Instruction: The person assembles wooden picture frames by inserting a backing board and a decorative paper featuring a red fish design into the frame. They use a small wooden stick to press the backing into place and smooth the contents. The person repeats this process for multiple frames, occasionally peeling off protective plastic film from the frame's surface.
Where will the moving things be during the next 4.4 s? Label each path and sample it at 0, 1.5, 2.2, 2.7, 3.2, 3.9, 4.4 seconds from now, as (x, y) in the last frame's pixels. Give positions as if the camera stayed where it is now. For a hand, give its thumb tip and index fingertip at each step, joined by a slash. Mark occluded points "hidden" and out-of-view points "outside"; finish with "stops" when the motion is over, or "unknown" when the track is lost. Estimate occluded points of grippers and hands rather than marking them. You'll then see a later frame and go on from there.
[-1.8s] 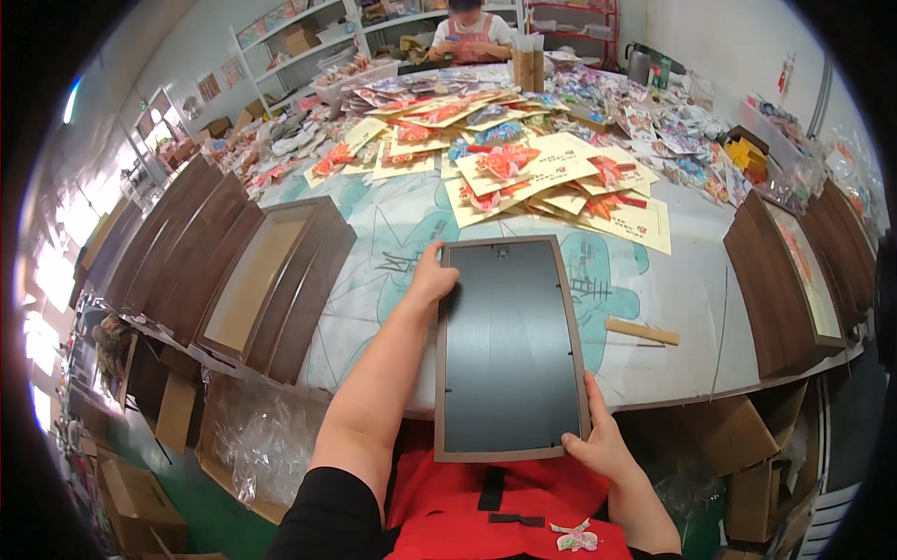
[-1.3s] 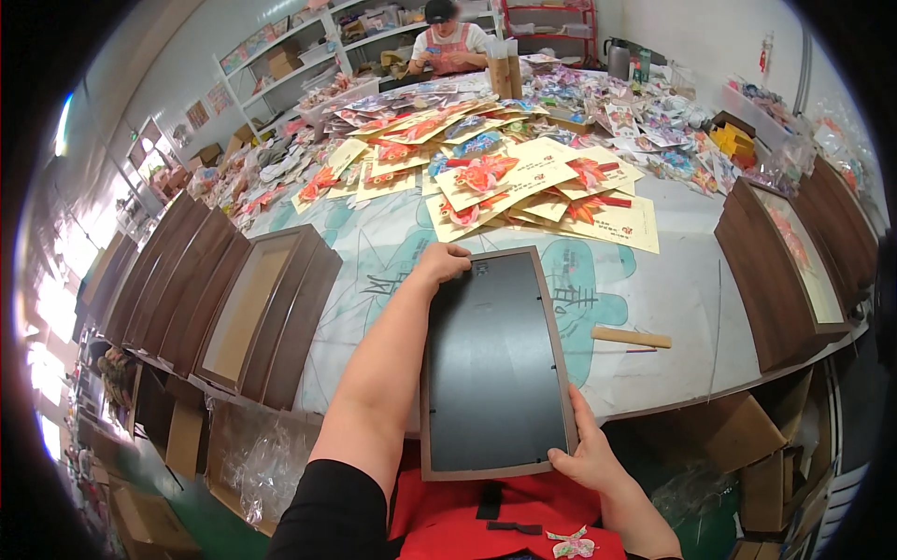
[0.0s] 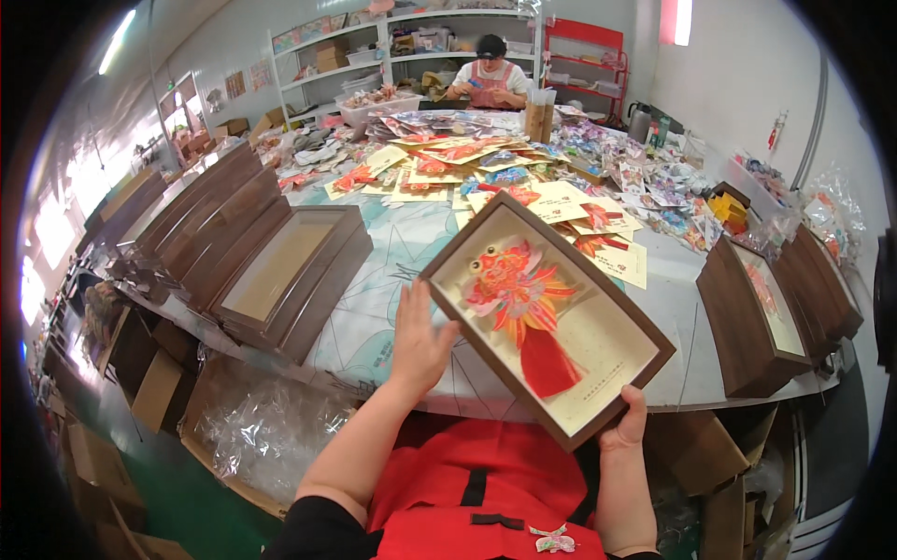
wooden frame with red fish picture: (547, 319) (778, 289) (769, 285) stops
empty wooden frame: (285, 266) (285, 266) (291, 272) (301, 273) (390, 264) (464, 345) (504, 334)
black backing board with stand: hidden hidden hidden hidden hidden (467, 341) (504, 330)
long thin metal blade: (690, 357) (690, 357) (690, 357) (690, 357) (690, 357) (691, 348) (659, 336)
clear plastic film: hidden hidden (292, 271) (301, 272) (400, 263) (467, 344) (504, 332)
left hand: (452, 322)/(423, 286) (287, 359)/(254, 331) (303, 356)/(295, 323) (309, 322)/(310, 298) (308, 282)/(292, 263) (372, 334)/(382, 339) (423, 335)/(409, 311)
right hand: (626, 389)/(614, 359) (818, 331)/(810, 333) (804, 367)/(804, 359) (685, 401)/(679, 396) (639, 401)/(634, 397) (683, 397)/(679, 392) (628, 352)/(612, 353)

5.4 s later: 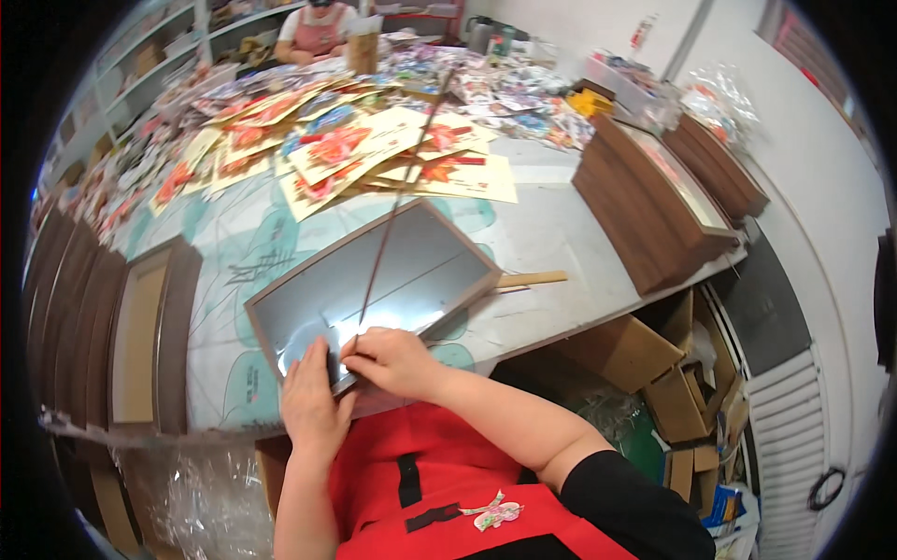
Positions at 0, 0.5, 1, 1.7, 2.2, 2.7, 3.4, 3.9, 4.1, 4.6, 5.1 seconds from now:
long thin metal blade: (399, 199) (389, 216) (466, 217) (589, 190) (530, 208) stops
clear plastic film: (373, 294) (383, 291) (381, 293) (374, 302) (376, 318) (379, 321) (386, 309) (411, 307) (414, 300) (424, 295) (434, 285)
left hand: (350, 394)/(320, 341) (351, 391)/(324, 338) (353, 390)/(323, 337) (362, 386)/(337, 344) (367, 377)/(363, 354) (394, 367)/(390, 342) (384, 335)/(390, 324) (376, 331)/(383, 322) (385, 336)/(402, 321) (392, 316)/(397, 308) (410, 306)/(399, 302)
right hand: (348, 362)/(348, 358) (351, 363)/(351, 358) (395, 334)/(392, 327) (548, 258)/(545, 246) (437, 336)/(429, 328) (420, 350)/(412, 330) (407, 342)/(400, 316) (457, 291)/(461, 271) (464, 287)/(463, 269) (479, 265)/(486, 253) (475, 247)/(484, 235)

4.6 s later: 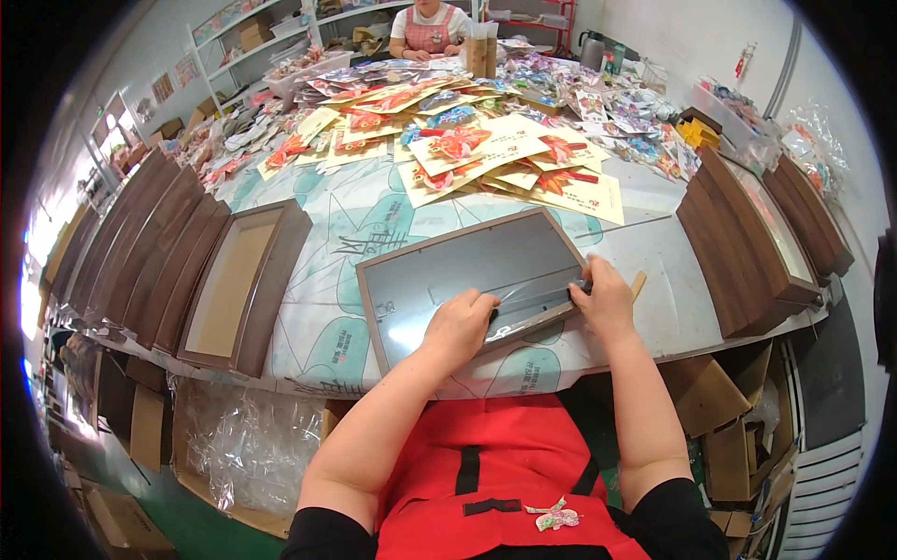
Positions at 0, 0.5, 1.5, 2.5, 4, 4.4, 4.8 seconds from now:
empty wooden frame: (474, 287) (475, 289) (468, 300) (474, 315) (635, 224) (548, 191) (461, 280)
black backing board with stand: (474, 281) (475, 281) (468, 297) (473, 310) (635, 224) (564, 241) (478, 263)
clear plastic film: (521, 297) (533, 290) (372, 369) (361, 388) (459, 316) (263, 430) (229, 430)
left hand: (488, 311)/(494, 305) (506, 305)/(496, 299) (394, 373)/(386, 353) (413, 415)/(412, 407) (407, 363)/(406, 361) (266, 443)/(264, 440) (312, 437)/(286, 408)
right hand: (576, 277)/(585, 267) (575, 260)/(585, 249) (536, 292)/(549, 264) (529, 319)/(550, 286) (652, 277)/(674, 254) (587, 308)/(612, 265) (525, 348)/(506, 314)

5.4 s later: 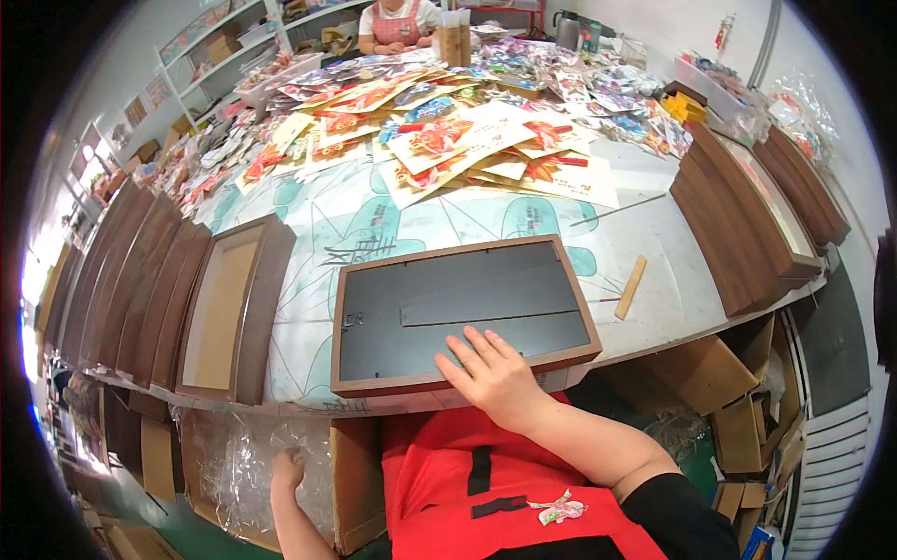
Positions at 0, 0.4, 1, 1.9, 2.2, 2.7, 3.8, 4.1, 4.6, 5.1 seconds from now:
empty wooden frame: (462, 315) (458, 312) (453, 318) (450, 313) (449, 313) (438, 319) (437, 316) (435, 316) (445, 306) (435, 304)
black backing board with stand: (462, 311) (458, 309) (452, 314) (448, 308) (448, 308) (438, 316) (436, 313) (434, 312) (443, 301) (435, 298)
flat wooden stick: (631, 287) (631, 287) (619, 252) (407, 362) (406, 367) (517, 326) (504, 365) (498, 372) (378, 317) (349, 311)
left hand: (300, 460)/(297, 450) (280, 448)/(273, 434) (373, 364)/(378, 342) (392, 390)/(387, 357) (391, 389)/(384, 366) (382, 378)/(375, 346) (479, 382)/(476, 363) (478, 383)/(474, 364) (329, 323)/(326, 309) (334, 327)/(329, 310)
right hand: (469, 376)/(447, 357) (565, 314)/(569, 297) (624, 280)/(617, 271) (422, 358)/(430, 356) (431, 367)/(429, 360) (529, 329)/(537, 327) (527, 369)/(534, 361) (545, 380)/(520, 364) (405, 320)/(385, 312) (376, 312)/(358, 306)

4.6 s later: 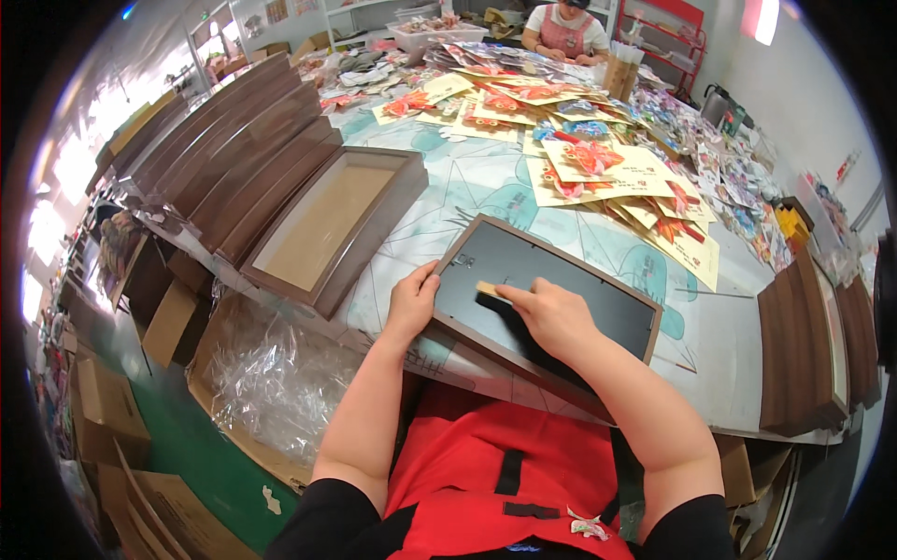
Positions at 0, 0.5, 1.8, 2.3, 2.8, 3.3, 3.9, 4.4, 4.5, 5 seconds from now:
empty wooden frame: (547, 311) (541, 304) (546, 306) (543, 308) (541, 312) (542, 309) (537, 313) (528, 285) stops
black backing board with stand: (547, 305) (543, 298) (546, 302) (543, 305) (542, 309) (543, 305) (537, 310) (530, 282) stops
flat wooden stick: (496, 293) (467, 274) (542, 263) (546, 257) (604, 296) (607, 285) (649, 321) (585, 362) (563, 358) (548, 359)
left hand: (435, 276)/(436, 262) (441, 282)/(441, 265) (437, 278)/(438, 262) (435, 278)/(437, 261) (431, 279)/(435, 263) (430, 277)/(434, 262) (495, 355)/(467, 315) (528, 388)/(549, 334) (524, 389)/(545, 334) (526, 387)/(540, 352)
right hand: (519, 306)/(503, 291) (493, 287)/(476, 273) (557, 281)/(546, 265) (557, 267)/(552, 253) (616, 319)/(611, 299) (615, 295)/(612, 286) (656, 321)/(655, 314) (601, 369)/(603, 370) (578, 363)/(585, 368) (564, 361)/(570, 365)

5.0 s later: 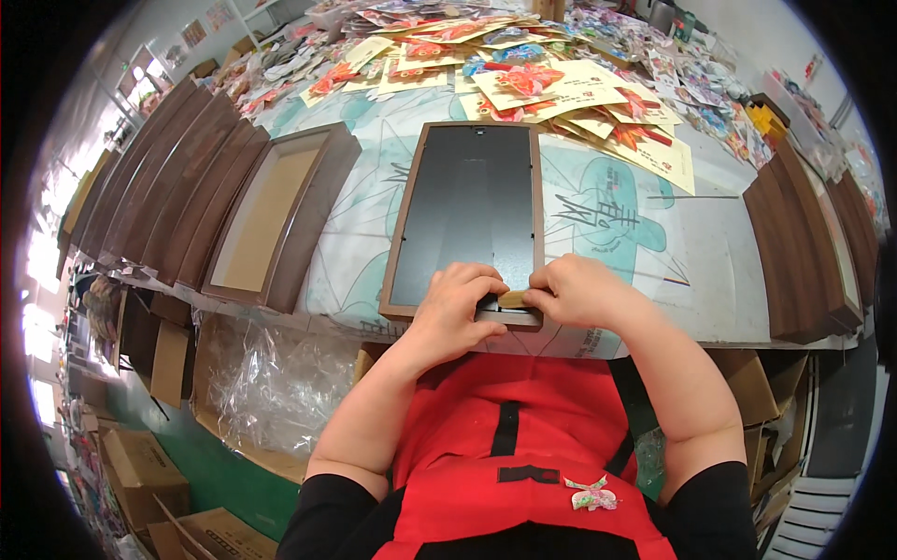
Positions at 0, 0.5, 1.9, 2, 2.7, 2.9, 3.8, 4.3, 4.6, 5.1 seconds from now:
empty wooden frame: (469, 224) (469, 223) (510, 249) (510, 251) (508, 252) (508, 251) (510, 246) (509, 249) (530, 248) (525, 250)
black backing board with stand: (469, 218) (469, 220) (509, 251) (509, 253) (504, 254) (502, 254) (521, 243) (379, 160) (367, 217) (394, 244)
flat wooden stick: (514, 298) (606, 276) (687, 294) stops
left hand: (497, 333)/(502, 293) (463, 291)/(454, 256) (447, 164)/(437, 170) (450, 167)/(438, 174) (490, 148)/(487, 133) (540, 278)/(546, 254) (520, 268)/(521, 252) (317, 197)/(328, 163) (335, 225)/(341, 208) (456, 118)/(455, 117)
right hand: (531, 297)/(541, 300) (623, 302)/(603, 275) (560, 190)/(574, 200) (563, 190)/(573, 199) (558, 190)/(563, 196) (561, 188)/(566, 192) (563, 188)/(568, 187) (558, 207)/(564, 190) (582, 205)/(584, 181) (592, 180)/(590, 185)

